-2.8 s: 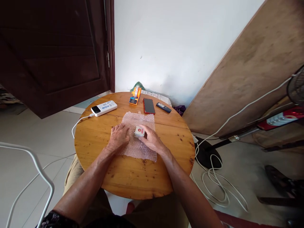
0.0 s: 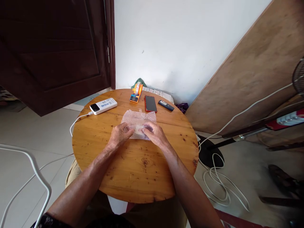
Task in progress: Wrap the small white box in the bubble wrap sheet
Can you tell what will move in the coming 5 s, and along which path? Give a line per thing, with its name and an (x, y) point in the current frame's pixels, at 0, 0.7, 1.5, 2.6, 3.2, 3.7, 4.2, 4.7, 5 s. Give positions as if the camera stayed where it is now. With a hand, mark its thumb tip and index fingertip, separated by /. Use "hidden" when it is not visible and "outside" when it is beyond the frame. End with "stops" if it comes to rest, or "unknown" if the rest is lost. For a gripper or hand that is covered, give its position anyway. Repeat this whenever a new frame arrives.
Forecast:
left hand: (132, 129)/(129, 133) (136, 134)/(134, 132) (136, 134)/(135, 130) (137, 133)/(135, 131) (128, 131)/(129, 127) (119, 133)/(113, 129) (116, 134)/(116, 130) (123, 135)/(119, 136) (124, 134)/(119, 135)
right hand: (142, 129)/(141, 127) (144, 133)/(141, 136) (144, 133)/(143, 131) (138, 138)/(137, 136) (134, 141)/(135, 137) (134, 141)/(133, 135) (135, 140)/(133, 135) (135, 140)/(131, 131) (136, 139)/(131, 137)

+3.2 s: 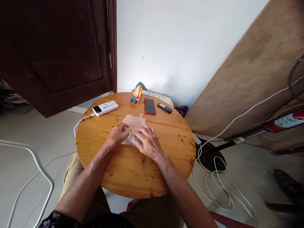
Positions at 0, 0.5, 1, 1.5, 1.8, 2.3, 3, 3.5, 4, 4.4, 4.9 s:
pinkish bubble wrap sheet: (134, 129) (134, 129) (135, 130) (136, 129) (137, 130) (139, 125) (140, 128) (143, 132) (142, 132) (142, 132) (139, 130)
left hand: (128, 131)/(128, 128) (119, 133)/(114, 129) (117, 134)/(116, 130) (123, 135)/(119, 136) (123, 134)/(119, 135) (135, 136)/(134, 139) (135, 141)/(139, 142) (136, 142)/(139, 143) (135, 142)/(138, 143) (136, 143)/(141, 141) (136, 142)/(142, 141)
right hand: (133, 140)/(134, 136) (133, 140)/(132, 135) (134, 140)/(133, 135) (134, 140)/(130, 131) (135, 138)/(131, 136) (136, 139)/(135, 131) (141, 141)/(137, 129) (150, 137)/(148, 131) (149, 137)/(152, 141) (148, 138)/(149, 138) (141, 133)/(141, 127)

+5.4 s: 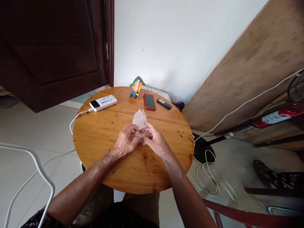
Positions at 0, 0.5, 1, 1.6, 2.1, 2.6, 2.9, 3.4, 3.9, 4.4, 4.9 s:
left hand: (137, 137)/(140, 132) (139, 135)/(138, 136) (138, 134)/(140, 135) (138, 136)/(140, 137) (138, 136)/(144, 134) (138, 137)/(144, 134) (138, 137)/(144, 134) (139, 137)/(145, 134) (139, 137)/(145, 131) (138, 136)/(144, 131) (137, 134)/(136, 125)
right hand: (143, 138)/(143, 123) (145, 139)/(141, 124) (153, 126)/(146, 123) (146, 121)/(142, 124) (147, 118)/(144, 115) (146, 116)/(142, 107) (145, 115)/(142, 113) (146, 116)/(146, 113) unknown

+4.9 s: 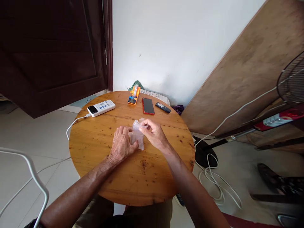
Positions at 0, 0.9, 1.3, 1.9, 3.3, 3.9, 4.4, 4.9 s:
small white box with red logo: hidden hidden hidden (136, 140) (137, 146) (137, 144) stops
pinkish bubble wrap sheet: (137, 135) (139, 147) (136, 143) (136, 140) (137, 147) (137, 145) stops
left hand: (134, 140)/(133, 130) (134, 148)/(138, 140) (138, 147)/(136, 139) (137, 136)/(135, 137) (137, 144)/(135, 127) (137, 142)/(135, 127) (137, 139)/(135, 128) (137, 138)/(135, 129)
right hand: (140, 128)/(141, 129) (140, 149)/(138, 152) (142, 146)/(140, 148) (136, 146)/(138, 128) (139, 129)/(140, 123) (141, 129)/(142, 125) (141, 133)/(138, 130) (140, 136)/(135, 135)

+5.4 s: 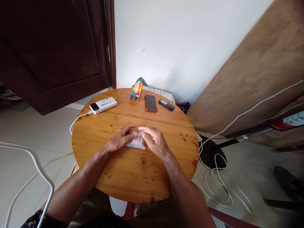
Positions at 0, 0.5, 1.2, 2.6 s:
left hand: (136, 135)/(137, 128) (135, 135)/(136, 127) (131, 131)/(129, 122) (133, 131)/(132, 124)
right hand: (144, 133)/(136, 129) (145, 137)/(142, 123) (139, 144)/(137, 124) (142, 140)/(140, 123)

